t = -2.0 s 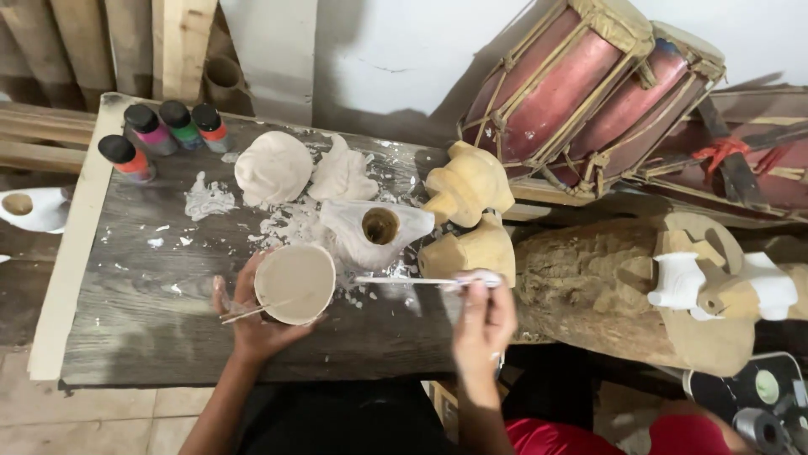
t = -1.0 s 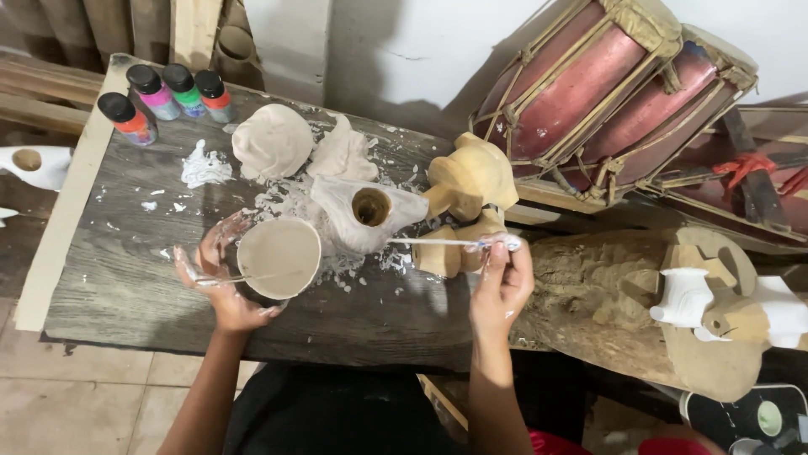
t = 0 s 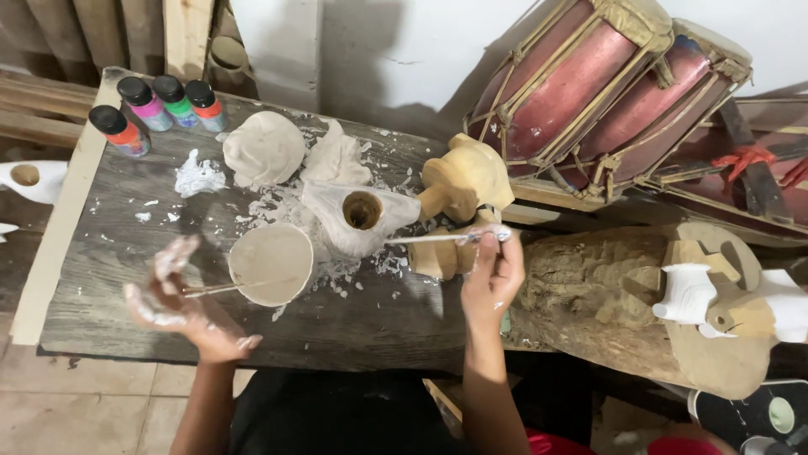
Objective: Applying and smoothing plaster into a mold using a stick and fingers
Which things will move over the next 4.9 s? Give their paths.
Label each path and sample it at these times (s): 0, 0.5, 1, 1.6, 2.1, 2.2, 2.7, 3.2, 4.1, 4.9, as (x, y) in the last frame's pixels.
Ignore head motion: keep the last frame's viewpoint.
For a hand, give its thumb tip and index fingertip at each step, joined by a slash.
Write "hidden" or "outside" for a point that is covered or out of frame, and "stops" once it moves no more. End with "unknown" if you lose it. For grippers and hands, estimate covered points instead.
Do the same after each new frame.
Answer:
thin plaster-covered brush: (446, 236) (452, 233) (455, 232) (449, 237) (467, 242) (464, 242) (429, 249) (438, 255) (408, 274) (407, 277)
left hand: (257, 330)/(132, 288) (348, 276)/(329, 218) (377, 254)/(354, 229) (379, 255)/(352, 229) (376, 255)/(351, 230) (374, 255)/(349, 233) (377, 255)/(354, 228) (373, 258)/(354, 229) (356, 270)/(347, 226) (331, 273)/(340, 223)
right hand: (490, 235)/(474, 237) (494, 235)/(477, 235) (504, 239)/(484, 237) (488, 246)/(472, 243) (508, 258)/(495, 247) (506, 258)/(490, 250) (455, 257)/(451, 249) (474, 270)/(468, 260) (431, 284)/(426, 277) (429, 284)/(425, 279)

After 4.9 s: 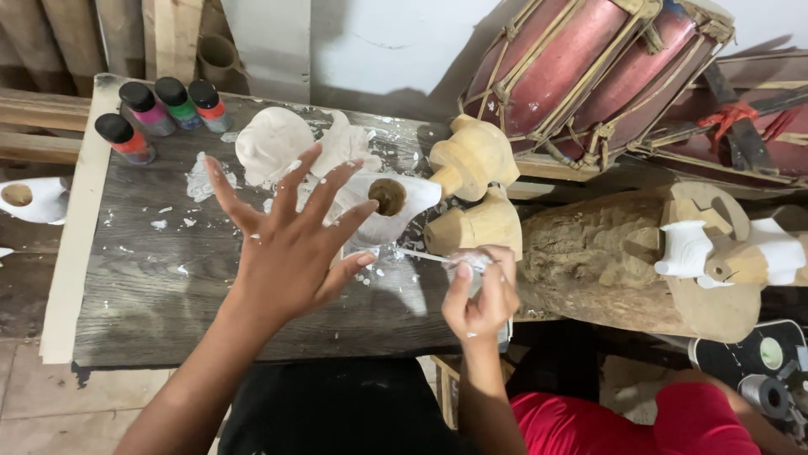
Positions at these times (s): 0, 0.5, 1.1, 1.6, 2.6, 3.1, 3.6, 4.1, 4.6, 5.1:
thin plaster-covered brush: (439, 258) (428, 262) (429, 265) (418, 270) (392, 275) (413, 275) (417, 286) (408, 274) (438, 257) (439, 249)
left hand: (381, 259)/(375, 212) (352, 273)/(357, 210) (311, 271)/(332, 206) (278, 263)/(300, 214) (242, 257)/(274, 210) (256, 265)/(289, 214) (310, 296)/(292, 254) (304, 319)/(284, 277) (311, 325)/(297, 284) (321, 303)/(301, 278)
right hand: (463, 263)/(456, 259) (451, 272)/(448, 267) (450, 281)/(452, 275) (432, 285)/(434, 280) (411, 291)/(412, 290) (440, 299)/(439, 292) (450, 306)/(441, 293) (428, 289)/(421, 279) (461, 275)/(457, 268) (463, 266)/(461, 268)

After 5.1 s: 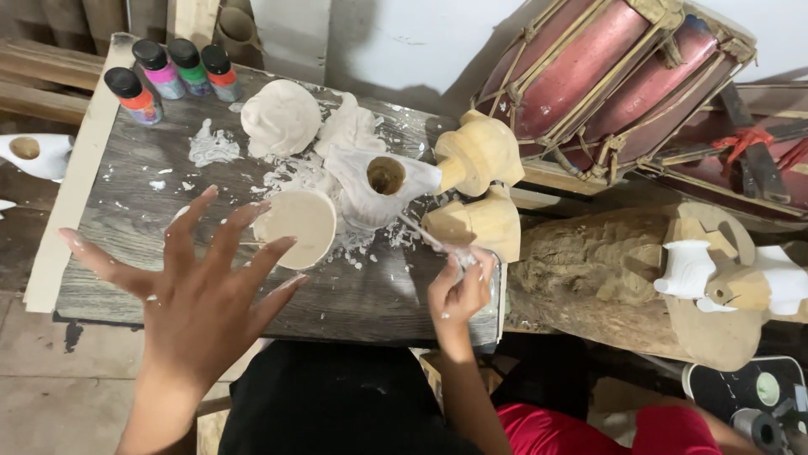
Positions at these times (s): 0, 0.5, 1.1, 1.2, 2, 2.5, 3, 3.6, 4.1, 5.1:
thin plaster-covered brush: (433, 239) (426, 246) (429, 246) (421, 261) (427, 189) hidden hidden hidden hidden hidden
white-coated wooden puppet torso: (381, 185) (381, 185) (381, 185) (381, 185) (381, 185) (365, 186) (379, 194) (401, 197) (394, 200) (384, 191)
left hand: (303, 273)/(285, 245) (312, 269)/(297, 239) (312, 254)/(296, 230) (308, 250)/(291, 228) (256, 242)/(251, 210) (234, 248)/(230, 212) (221, 246)/(213, 211) (221, 256)/(213, 218) (233, 254)/(230, 219) (230, 269)/(223, 233)
right hand: (456, 257)/(453, 260) (446, 260)/(440, 252) (450, 259)/(447, 255) (445, 277)/(445, 268) (437, 204)/(421, 192) (406, 185)/(386, 191) (417, 196)/(410, 203) (471, 201)/(450, 204) (427, 212)/(441, 227) (444, 181)/(425, 207)

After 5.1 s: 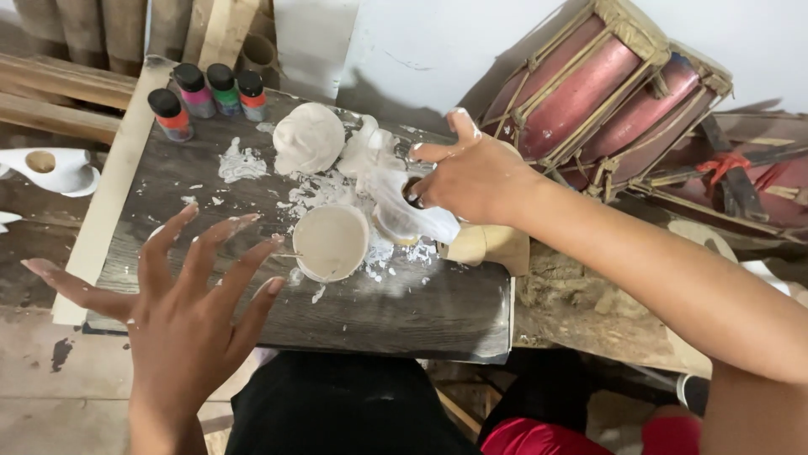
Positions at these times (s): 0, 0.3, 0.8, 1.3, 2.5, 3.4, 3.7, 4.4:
thin plaster-covered brush: hidden hidden hidden hidden (331, 267) (390, 276) (450, 272) (444, 271)
left hand: (278, 279)/(273, 245) (282, 284)/(275, 254) (298, 287)/(284, 261) (285, 287)/(276, 256) (269, 257)/(283, 233) (295, 281)/(298, 192) (296, 274)/(283, 180) (295, 263)/(229, 183)
right hand: (467, 199)/(446, 223) (453, 190)/(443, 210) (453, 203)/(435, 208) (457, 214)/(450, 215) (317, 277)/(326, 284) (441, 300)/(428, 299) (499, 307)/(487, 303) (469, 294)/(461, 285)

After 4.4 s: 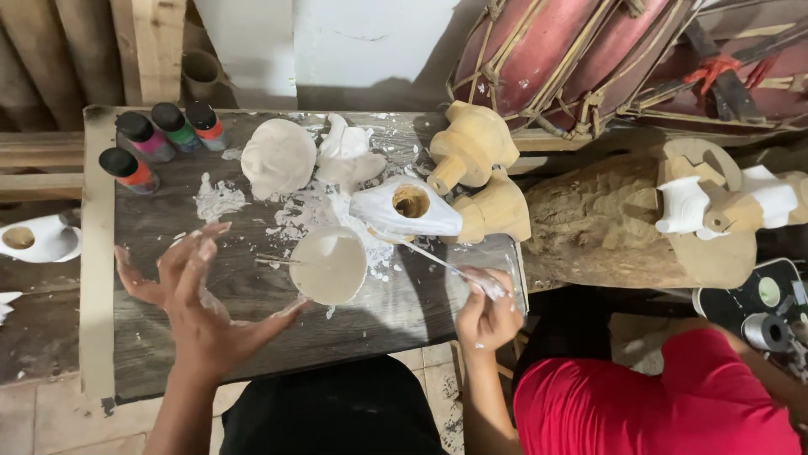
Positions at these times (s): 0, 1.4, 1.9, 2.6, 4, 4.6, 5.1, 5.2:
thin plaster-covered brush: (448, 265) (444, 261) (443, 255) (441, 256) (456, 265) (469, 263) (352, 263) (356, 263)
left hand: (300, 297)/(209, 249) (319, 300)/(269, 262) (315, 301)/(265, 262) (315, 293)/(266, 252) (345, 307)/(304, 271) (355, 306)/(310, 271) (344, 307)/(310, 270) (344, 309)/(308, 270)
right hand: (478, 284)/(468, 274) (470, 281)/(465, 270) (474, 278)/(469, 266) (471, 276)/(462, 268) (478, 278)/(467, 271) (509, 290)/(503, 277) (345, 275)/(351, 263) (348, 271)/(353, 262)

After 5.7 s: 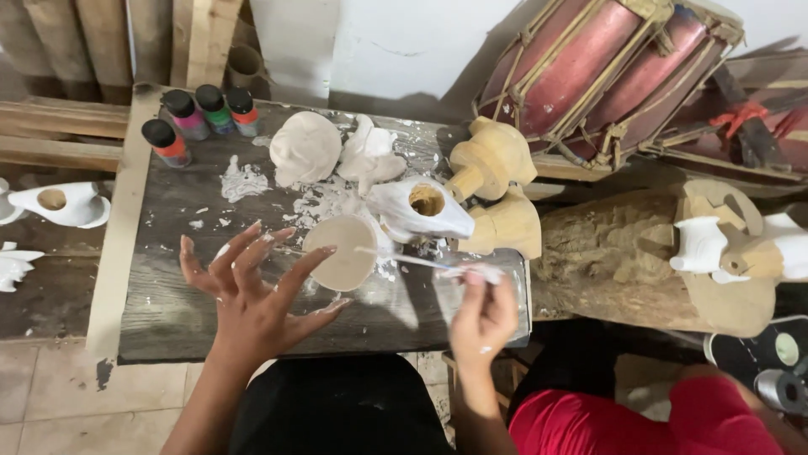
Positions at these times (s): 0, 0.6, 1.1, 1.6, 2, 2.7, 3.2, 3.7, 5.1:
thin plaster-covered brush: (429, 263) (471, 263) (483, 265) (473, 267) (497, 270) (483, 266) (477, 270) (474, 268) (481, 261)
left hand: (353, 297)/(326, 251) (359, 296)/(330, 254) (363, 299)/(338, 260) (372, 303)/(347, 264) (375, 301)/(350, 262) (376, 297)/(352, 256) (379, 293)/(355, 257) (379, 294)/(350, 255) (378, 288)/(353, 248)
right hand: (475, 274)/(466, 270) (507, 285)/(500, 279) (525, 292)/(518, 285) (498, 281)/(486, 275) (537, 298)/(535, 294) (513, 281)/(501, 277) (506, 285)/(500, 279) (499, 280)/(492, 279) (508, 275)/(501, 271)

